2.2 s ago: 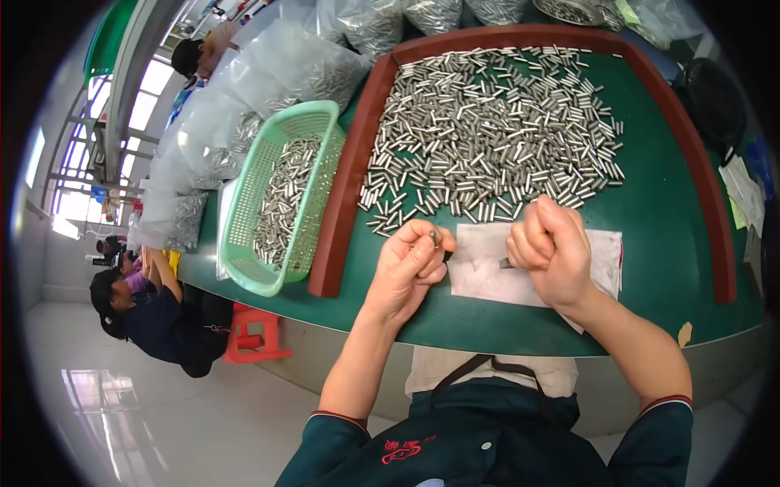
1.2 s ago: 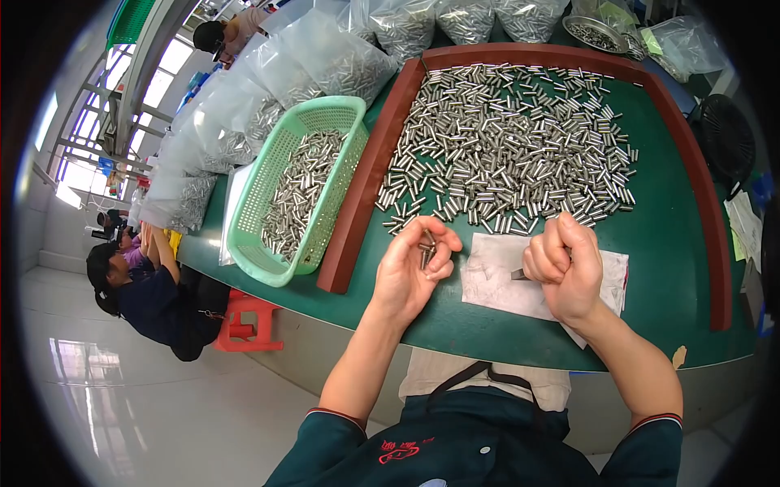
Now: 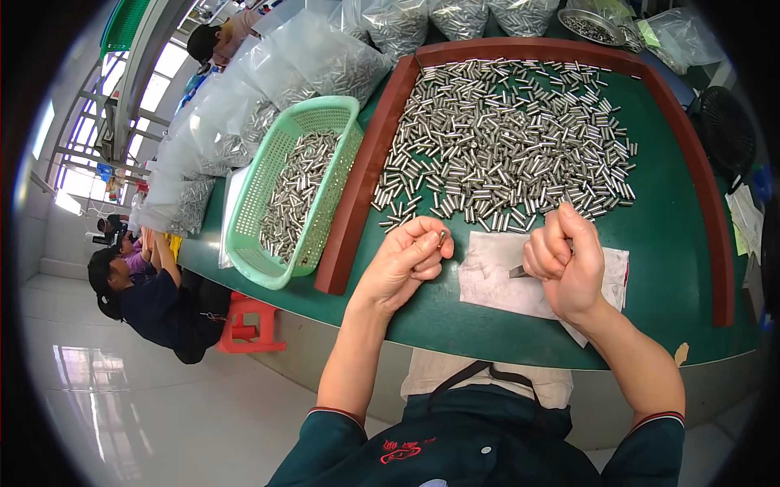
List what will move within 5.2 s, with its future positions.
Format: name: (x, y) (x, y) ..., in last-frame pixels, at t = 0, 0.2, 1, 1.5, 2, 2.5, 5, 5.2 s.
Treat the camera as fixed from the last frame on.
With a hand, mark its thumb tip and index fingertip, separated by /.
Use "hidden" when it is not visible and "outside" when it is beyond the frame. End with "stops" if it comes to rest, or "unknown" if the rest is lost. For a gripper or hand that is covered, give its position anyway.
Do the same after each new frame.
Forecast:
small steel pin: hidden hidden (438, 213) (437, 212) (438, 231) hidden hidden hidden
small steel pin: hidden hidden hidden hidden hidden hidden (453, 241) (498, 271)
handful of steel pins: hidden hidden (407, 243) (412, 245) (417, 247) (421, 249) hidden (465, 273)
left hand: (431, 234)/(440, 233) (429, 231)/(440, 232) (394, 207)/(414, 228) (437, 220)/(424, 215) (425, 232)/(438, 227) (416, 224)/(435, 229) (438, 240)/(451, 237) (487, 265)/(488, 265)

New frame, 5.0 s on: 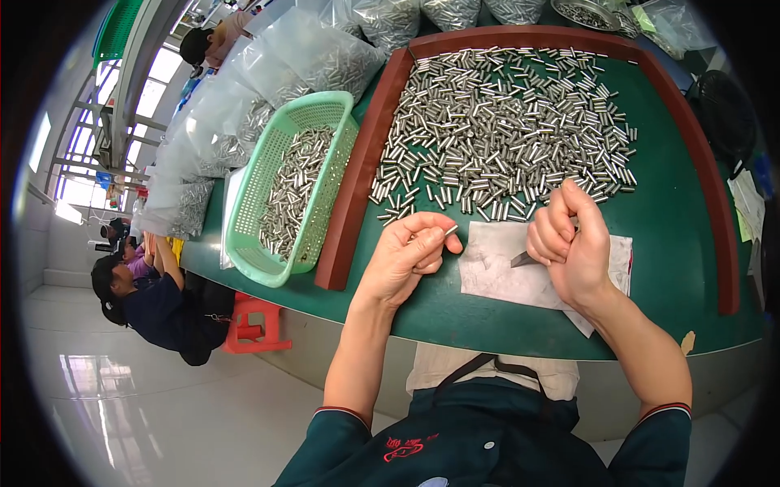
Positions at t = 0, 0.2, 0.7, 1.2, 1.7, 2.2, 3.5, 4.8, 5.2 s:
metal deburring blade: (520, 259) (520, 259) (516, 260) (511, 258) (506, 257) hidden (536, 249) (540, 243) (537, 240)
small steel pin: (450, 231) (497, 260) (495, 264) (496, 265) (497, 264) hidden hidden hidden hidden
left hand: (435, 231)/(448, 228) (486, 254)/(488, 255) (488, 270)/(482, 264) (487, 271)/(484, 267) (488, 271)/(485, 266) (481, 262)/(475, 263) (406, 158)/(419, 143) (398, 152)/(405, 180) (418, 201)/(415, 192)

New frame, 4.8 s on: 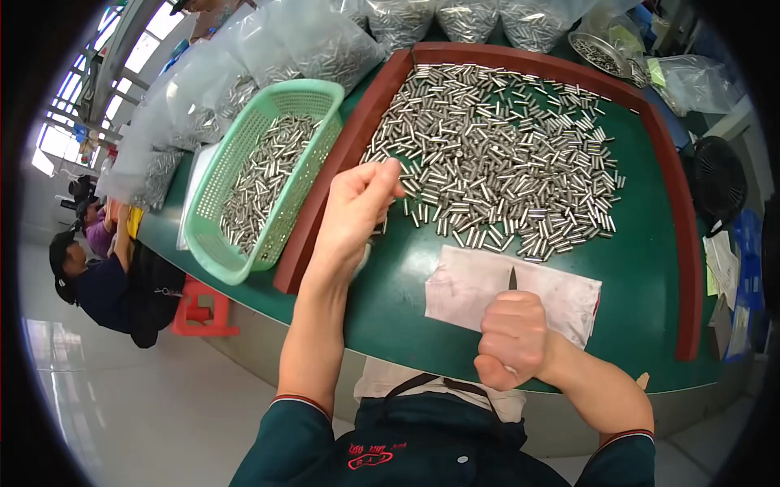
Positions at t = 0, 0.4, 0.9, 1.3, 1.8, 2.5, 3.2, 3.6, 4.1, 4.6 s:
metal deburring blade: (513, 280) (511, 277) (527, 266) (523, 269) (522, 270) hidden hidden (521, 268) (521, 271) (492, 290)
small steel pin: hidden (399, 210) (466, 227) (458, 218) (456, 217) (445, 209) hidden hidden hidden hidden
small steel pin: hidden hidden hidden hidden hidden hidden (409, 220) (406, 220) (424, 230) (468, 287)
handful of steel pins: hidden hidden hidden hidden hidden (424, 233) (389, 222) (388, 221) (393, 230) (443, 280)
left hand: (383, 163)/(385, 194) (392, 215)/(390, 205) (453, 226)/(460, 222) (444, 217)/(455, 215) (445, 214)/(458, 217) (430, 198)/(450, 213) (407, 229)/(405, 215) (407, 228)/(399, 217) (418, 235)/(410, 230) (458, 289)/(450, 281)
right hand: (470, 356)/(501, 351) (468, 353)/(499, 348) (486, 332)/(510, 335) (478, 334)/(502, 338) (477, 334)/(501, 337) unknown

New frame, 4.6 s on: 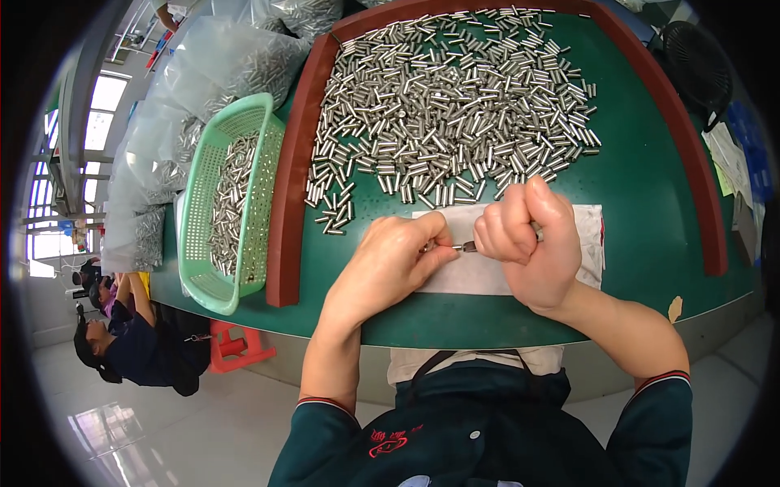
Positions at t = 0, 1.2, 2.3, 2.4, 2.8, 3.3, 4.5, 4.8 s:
small steel pin: (456, 247) (458, 250) (457, 246) (458, 243) (416, 199) (399, 185) hidden hidden
handful of steel pins: (427, 247) hidden hidden hidden hidden (380, 218) hidden hidden
left hand: (445, 252)/(434, 246) (447, 252)/(433, 251) (447, 248)/(432, 248) (446, 246)/(432, 246) (403, 195)/(413, 198) (388, 180)/(407, 174) (289, 236)/(281, 230) (330, 239)/(319, 213)
right hand: (530, 175)/(531, 243) (511, 175)/(522, 244) (493, 198)/(507, 256) (496, 188)/(508, 248) (504, 194)/(517, 249) stops

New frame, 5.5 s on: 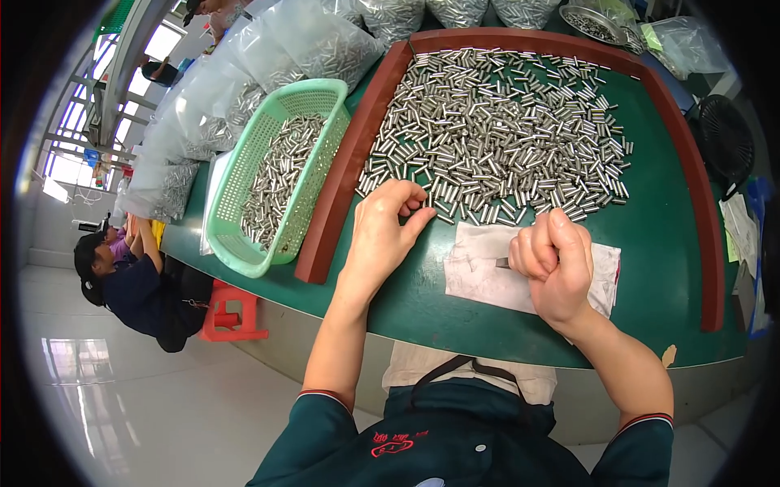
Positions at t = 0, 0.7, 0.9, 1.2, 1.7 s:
small steel pin: (429, 202) (423, 199) (428, 200) (432, 203) (444, 210)
left hand: (423, 216)/(416, 202) (415, 199)/(430, 196) (426, 210)/(433, 196) (432, 212)/(436, 200) (437, 215)/(446, 205)

